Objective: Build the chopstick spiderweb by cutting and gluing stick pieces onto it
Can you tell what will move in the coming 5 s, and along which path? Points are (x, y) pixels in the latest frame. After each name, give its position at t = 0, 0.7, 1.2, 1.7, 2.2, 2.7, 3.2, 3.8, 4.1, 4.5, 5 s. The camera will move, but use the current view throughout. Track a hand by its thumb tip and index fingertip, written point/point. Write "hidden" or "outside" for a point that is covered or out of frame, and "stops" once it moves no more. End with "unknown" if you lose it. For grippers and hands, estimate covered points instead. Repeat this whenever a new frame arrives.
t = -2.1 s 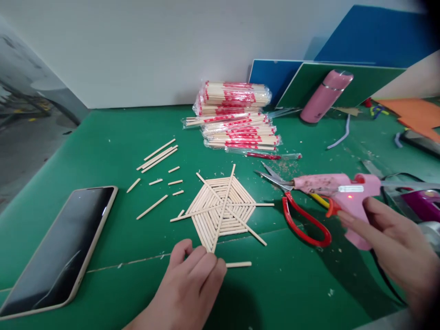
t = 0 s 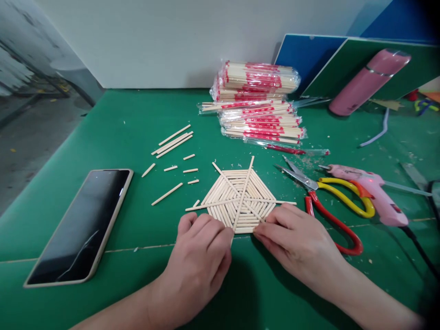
cut chopstick segment: (243, 231) (251, 229) stops
left hand: (228, 242)/(237, 240) (233, 250)/(244, 239) (233, 250)/(244, 239) (236, 250)/(244, 236) (237, 249)/(244, 237) (231, 239)/(240, 229) (232, 245)/(238, 232) (237, 245)/(239, 233) (237, 244)/(238, 236) stops
right hand: (263, 230)/(253, 236) (278, 233)/(273, 221) (276, 230)/(272, 230) (271, 230)/(270, 228) (271, 232)/(271, 229) (291, 224)/(283, 215) (282, 236)/(275, 233) (277, 232)/(274, 236) (276, 233)/(272, 236) (276, 232)/(272, 238) (275, 233)/(273, 241)

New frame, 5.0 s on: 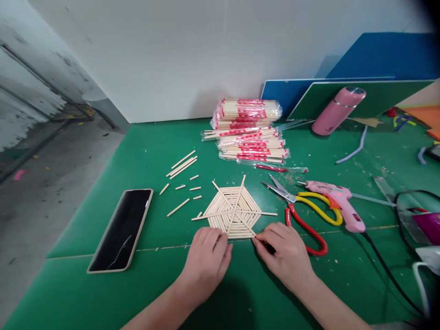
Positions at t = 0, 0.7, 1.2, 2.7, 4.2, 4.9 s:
left hand: (228, 243)/(230, 241) (237, 241)/(242, 237) (238, 236)/(240, 240) (231, 234)/(233, 237) (220, 236)/(226, 231) (230, 246)/(237, 239)

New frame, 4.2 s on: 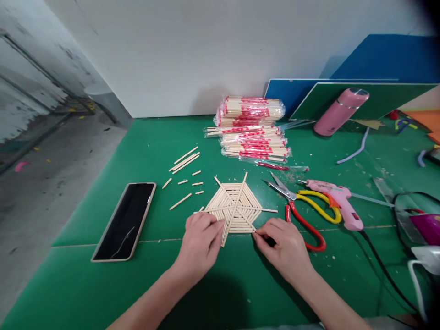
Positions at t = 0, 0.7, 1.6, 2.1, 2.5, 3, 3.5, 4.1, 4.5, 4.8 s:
tiny chopstick offcut: (201, 209) (201, 209) (201, 209) (201, 209) (201, 208) (190, 199) stops
left hand: (221, 229)/(228, 225) (231, 239)/(238, 233) (232, 243)/(238, 233) (195, 207)/(195, 211) (202, 206)/(197, 211) (188, 199)/(185, 206) (163, 178)/(165, 181) (193, 166)/(191, 171) (224, 150)/(222, 152) (233, 156)/(232, 148)

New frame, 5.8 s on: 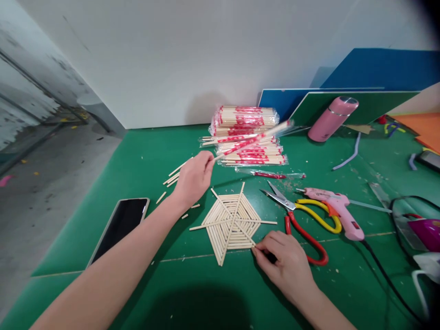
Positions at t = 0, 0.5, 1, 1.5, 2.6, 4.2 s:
red-printed clear chopstick wrapper: (251, 140) (254, 192) (263, 201) (240, 185) (268, 218) hidden
whole wooden chopstick: hidden hidden hidden hidden (265, 219) (315, 209)
whole wooden chopstick: hidden hidden hidden hidden (270, 221) (318, 212)
left hand: (212, 163)/(214, 165) (221, 239)/(223, 243) (228, 244)/(230, 247) (212, 239)/(214, 240) (243, 278)/(248, 292) unknown
right hand: (257, 248)/(259, 256) (258, 248)/(259, 256) (258, 247)/(260, 255) (260, 248)/(259, 255) (255, 236)/(246, 262) (369, 192)/(368, 200)

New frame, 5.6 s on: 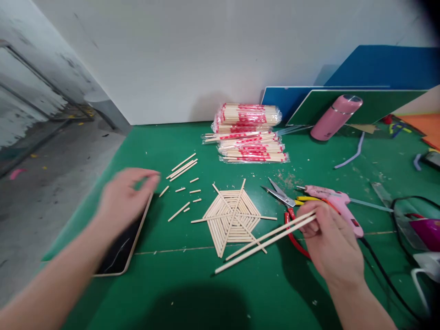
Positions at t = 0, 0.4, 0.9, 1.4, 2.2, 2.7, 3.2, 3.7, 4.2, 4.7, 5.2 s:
whole wooden chopstick: (270, 235) (254, 230) (187, 196) (186, 205) stops
whole wooden chopstick: (265, 244) (240, 260) (257, 253) (228, 249) (210, 258) (205, 255) (208, 250) (208, 247) stops
left hand: (154, 188)/(155, 183) (238, 243)/(236, 264) (191, 195)/(187, 195) (242, 250)/(249, 242) (223, 259)/(230, 251) (217, 254)/(223, 247) (219, 250)/(227, 245) stops
right hand: (319, 207)/(303, 212) (285, 217)/(271, 209) (302, 217)/(291, 228) (287, 230)/(269, 228) (265, 254)/(256, 247) (267, 249)/(259, 237) (264, 248)/(256, 243) stops

